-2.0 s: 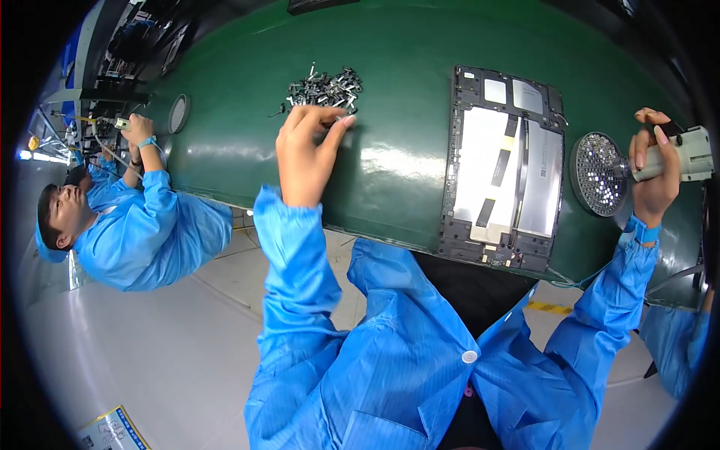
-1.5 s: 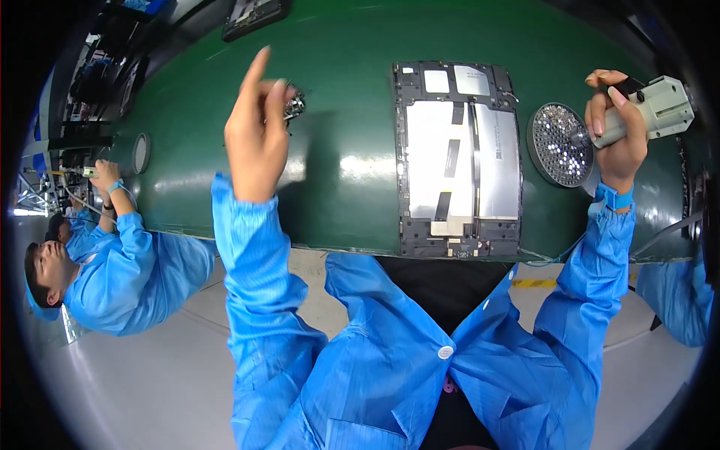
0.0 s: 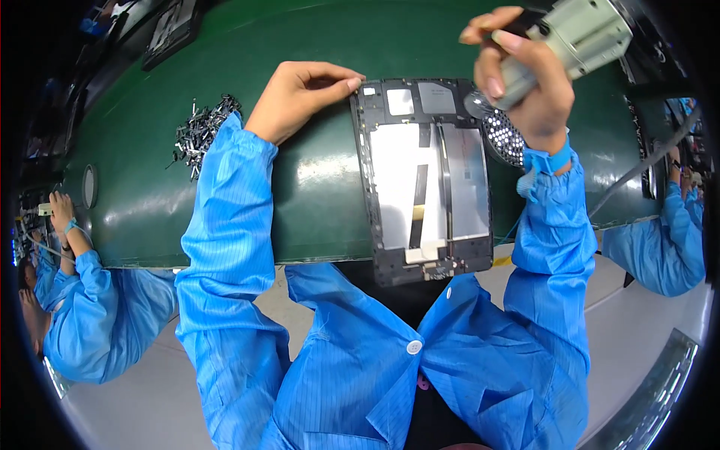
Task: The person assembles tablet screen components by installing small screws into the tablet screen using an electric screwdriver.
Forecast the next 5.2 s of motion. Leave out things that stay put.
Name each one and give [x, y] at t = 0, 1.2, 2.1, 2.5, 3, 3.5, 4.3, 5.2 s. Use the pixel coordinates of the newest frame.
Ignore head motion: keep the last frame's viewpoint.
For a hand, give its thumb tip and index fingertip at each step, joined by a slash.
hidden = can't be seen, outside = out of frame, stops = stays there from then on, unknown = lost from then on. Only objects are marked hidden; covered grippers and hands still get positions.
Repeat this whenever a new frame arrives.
white electric screwdriver: [562, 45] [360, 88] [449, 15] [447, 14] [446, 16] [444, 18] [442, 17] [388, 39]
small black metal bracket: [369, 81] [370, 94] [382, 102] [382, 102] [378, 102] [378, 102] [379, 104] [371, 84]
left hand: [355, 84]/[358, 79] [360, 93]/[366, 88] [381, 114]/[368, 98] [378, 113]/[370, 101] [379, 114]/[369, 100] [378, 112]/[367, 98] [379, 115]/[368, 102] [355, 86]/[359, 77]
right hand: [507, 36]/[476, 35] outside/[329, 7] outside outside outside outside outside [348, 6]/[350, 34]

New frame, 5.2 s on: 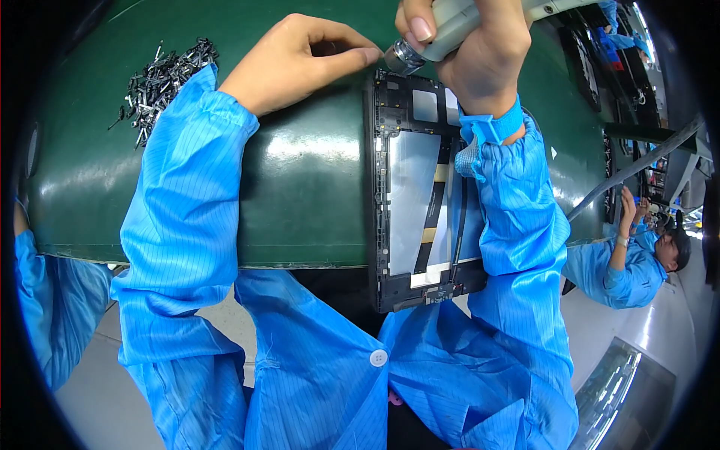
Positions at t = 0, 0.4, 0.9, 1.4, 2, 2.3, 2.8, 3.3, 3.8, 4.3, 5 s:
white electric screwdriver: [456, 20] [418, 46] [405, 53] [405, 47] outside [557, 76] [616, 141] [601, 125] [596, 130] [591, 134] [614, 128]
black and silver tablet screen: [429, 191] [429, 191] [429, 191] [429, 191] [429, 191] [425, 181] outside outside outside stops
left hand: [368, 61]/[369, 52] [364, 67]/[363, 60] [376, 68]/[369, 69] [353, 66]/[348, 62] [300, 116]/[287, 93] [383, 279]/[397, 236] outside outside [365, 47]/[358, 45] [368, 53]/[359, 50] [458, 21]/outside
right hand: outside outside outside outside outside [577, 16]/outside [597, 116]/[598, 100] [578, 102]/[567, 97] [581, 99]/[564, 95] [576, 101]/[559, 99] [586, 105]/[578, 97]

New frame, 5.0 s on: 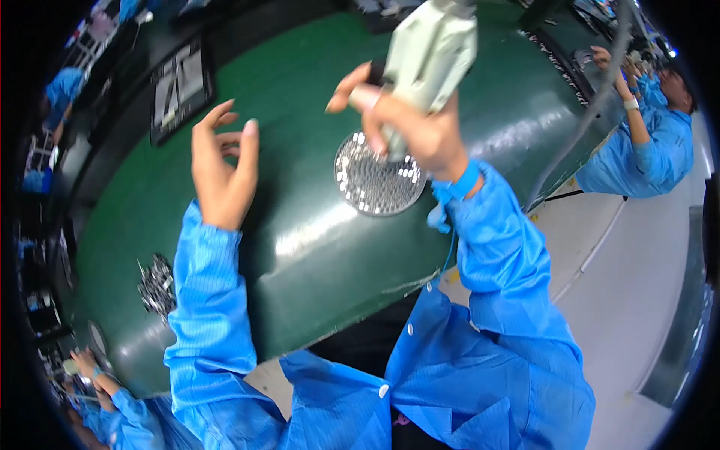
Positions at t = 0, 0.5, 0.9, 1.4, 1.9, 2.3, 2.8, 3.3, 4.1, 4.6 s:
white electric screwdriver: [425, 62] [339, 92] [337, 94] [408, 37] [368, 50] [385, 56] [379, 74] [367, 51] [363, 50] [249, 94]
black and silver tablet screen: hidden [341, 19] [316, 1] [238, 227] [284, 257] stops
small black metal bracket: hidden hidden hidden hidden hidden [149, 293] [116, 290] [198, 197] [217, 190] [216, 187]
left hand: [254, 123]/[229, 99] [351, 12]/[307, 22] [299, 0]/[281, 10] [215, 248]/[191, 231] [200, 295]/[191, 289] [148, 303]/[143, 301] [116, 296]/[118, 290] [188, 200]/[187, 191] [207, 201]/[211, 192] [208, 199]/[212, 188]
right hand: [355, 94]/[349, 92] [326, 115]/[327, 101] [323, 120]/[320, 103] [342, 70]/[326, 63] [313, 69]/[296, 63] [334, 72]/[314, 65] [344, 71]/[323, 65] [305, 91]/[291, 82] [306, 88]/[281, 83] [204, 130]/[195, 132]

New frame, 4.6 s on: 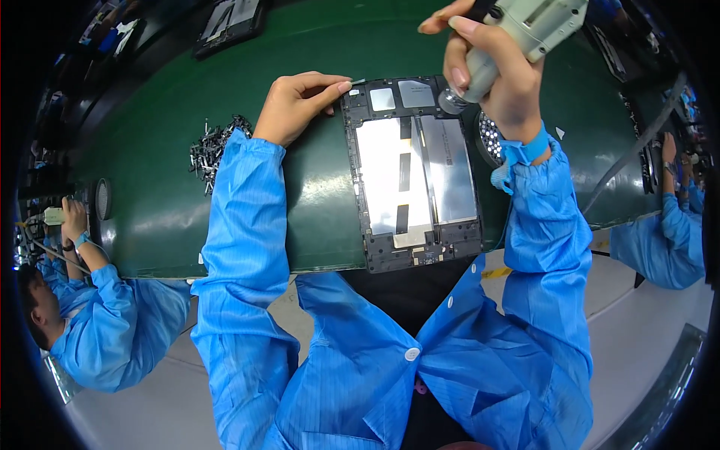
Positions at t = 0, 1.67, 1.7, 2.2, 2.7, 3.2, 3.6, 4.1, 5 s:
white electric screwdriver: [523, 32] [375, 92] [375, 92] [355, 103] [347, 44] [318, 21] [573, 89] [591, 92] [569, 102]
black and silver tablet screen: [412, 173] [412, 173] [412, 173] [412, 173] [412, 173] [412, 173] [397, 109] outside outside
small black metal bracket: [357, 82] [375, 116] [375, 115] hidden hidden hidden hidden hidden hidden
left hand: [346, 87]/[347, 82] [367, 114]/[371, 113] [366, 114]/[370, 113] [358, 118]/[354, 123] [353, 122]/[351, 124] [422, 290]/[409, 246] [368, 185]/[363, 141] [341, 17]/outside [352, 108]/[353, 101]
right hand: [469, 22]/[440, 17] [348, 21]/[336, 45] [346, 22]/[335, 45] [310, 46]/[309, 63] [300, 61]/[299, 62] [287, 68]/[290, 59] [561, 56]/[539, 34] [555, 77]/[546, 77] [539, 78]/[517, 83]

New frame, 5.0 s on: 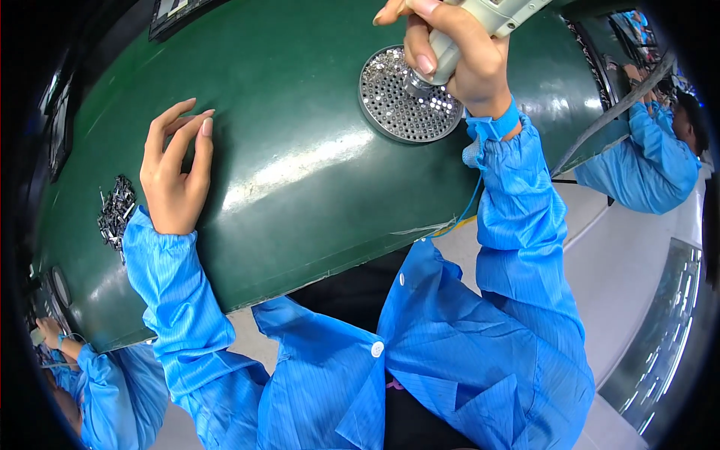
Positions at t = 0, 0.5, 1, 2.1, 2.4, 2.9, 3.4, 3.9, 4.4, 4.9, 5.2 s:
white electric screwdriver: [478, 22] [465, 35] [476, 20] outside outside outside outside outside outside outside outside
black and silver tablet screen: hidden hidden hidden outside outside outside outside outside [259, 166] [278, 175] [278, 175]
left hand: [204, 125]/[204, 116] [205, 128]/[204, 121] [202, 128]/[203, 122] [178, 146]/[194, 129] [191, 170]/[195, 172] outside outside outside [255, 187]/[201, 151] [114, 243]/[108, 236] [99, 245]/[99, 241]
right hand: outside/[389, 17] [412, 1]/[390, 16] outside/[389, 2] outside outside outside outside outside outside outside outside

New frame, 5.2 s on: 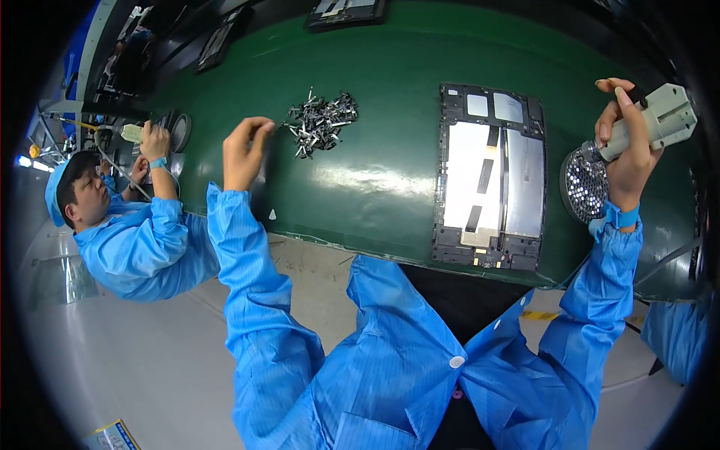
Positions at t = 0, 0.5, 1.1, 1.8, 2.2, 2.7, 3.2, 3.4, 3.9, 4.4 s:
white electric screwdriver: [655, 121] [656, 120] [652, 120] [647, 110] [515, 88] [472, 110] [467, 118] [470, 116] [462, 113] [461, 62]
small black metal bracket: [281, 125] [322, 73] [441, 85] [452, 88] [476, 127] [473, 127] [476, 127] [475, 127] hidden hidden
left hand: [267, 125]/[268, 122] [305, 81]/[309, 72] [428, 84]/[426, 79] [441, 91]/[445, 87] [462, 127]/[469, 125] [457, 122]/[464, 117] [456, 119]/[463, 116] [455, 120]/[462, 116] [448, 121]/[454, 122] [451, 122]/[453, 123]
right hand: [622, 94]/[607, 80] [620, 97]/[608, 83] [620, 98]/[604, 81] [607, 83]/[593, 71] [489, 29]/[472, 45] [462, 34]/[446, 58] [463, 36]/[448, 49] [457, 31]/[442, 40] [421, 46]/[419, 64] [418, 50]/[413, 47]

